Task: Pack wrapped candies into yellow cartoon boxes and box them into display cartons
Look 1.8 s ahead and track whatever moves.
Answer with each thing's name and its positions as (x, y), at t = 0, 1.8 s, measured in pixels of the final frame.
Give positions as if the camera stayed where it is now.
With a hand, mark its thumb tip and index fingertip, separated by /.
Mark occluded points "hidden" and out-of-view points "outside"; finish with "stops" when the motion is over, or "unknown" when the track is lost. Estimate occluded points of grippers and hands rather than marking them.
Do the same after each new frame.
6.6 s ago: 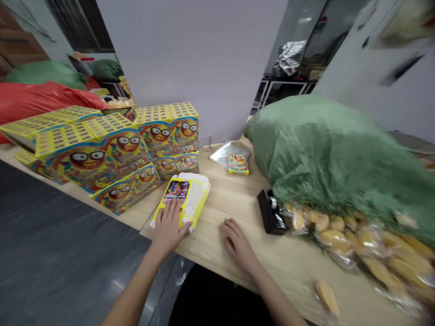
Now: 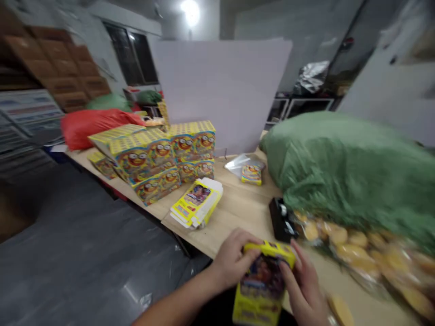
small yellow cartoon box: (264, 283) (252, 225)
left hand: (257, 249)/(260, 245) (241, 222)/(244, 216)
right hand: (285, 263)/(289, 243) (295, 230)/(290, 232)

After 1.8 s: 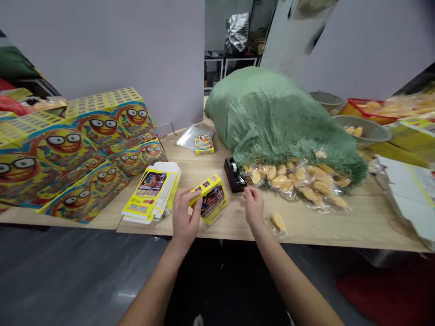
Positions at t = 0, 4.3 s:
yellow cartoon display carton: (37, 158) outside
small yellow cartoon box: (209, 199) (173, 206)
left hand: (199, 201)/(200, 195) outside
right hand: (245, 185)/(242, 188) (173, 176)/(173, 168)

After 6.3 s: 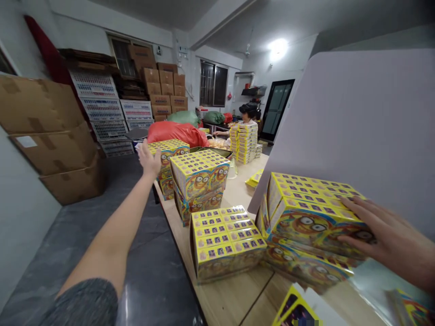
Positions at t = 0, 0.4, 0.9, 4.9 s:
yellow cartoon display carton: (316, 216) (316, 217) (315, 214) (187, 136)
yellow cartoon display carton: (306, 264) (306, 264) (306, 264) (298, 246)
yellow cartoon display carton: (200, 173) (200, 176) (185, 125) (150, 128)
left hand: (164, 153)/(156, 144) (198, 175)/(189, 163) (176, 124)/(164, 112) (256, 235)/(265, 235)
right hand: (341, 233)/(341, 202) (340, 228)/(338, 202) (340, 230)/(340, 204) (322, 244)/(309, 244)

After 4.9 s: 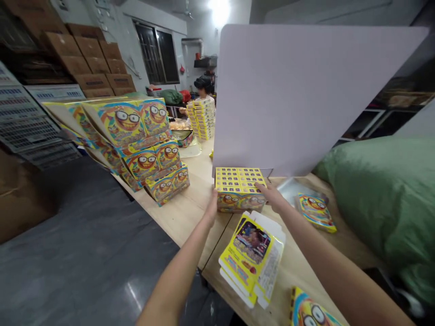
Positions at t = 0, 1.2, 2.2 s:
yellow cartoon display carton: (240, 188) (228, 228) (228, 228)
small yellow cartoon box: (313, 310) outside outside
large green woven sack: (387, 199) (387, 199) outside
left hand: (215, 192)/(222, 190) outside outside
right hand: (257, 182)/(251, 185) outside outside

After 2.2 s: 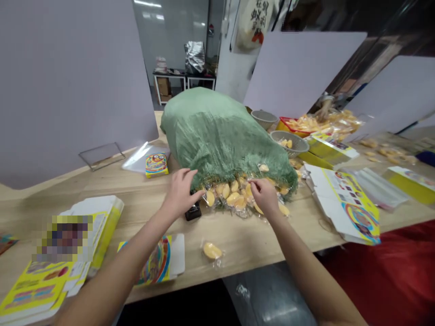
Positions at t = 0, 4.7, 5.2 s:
large green woven sack: (217, 136) (214, 127) (210, 121)
left hand: (203, 194)/(197, 174) (237, 209)/(232, 191) unknown
right hand: (253, 181)/(250, 179) (247, 183)/(248, 176) (251, 152)/(255, 151)

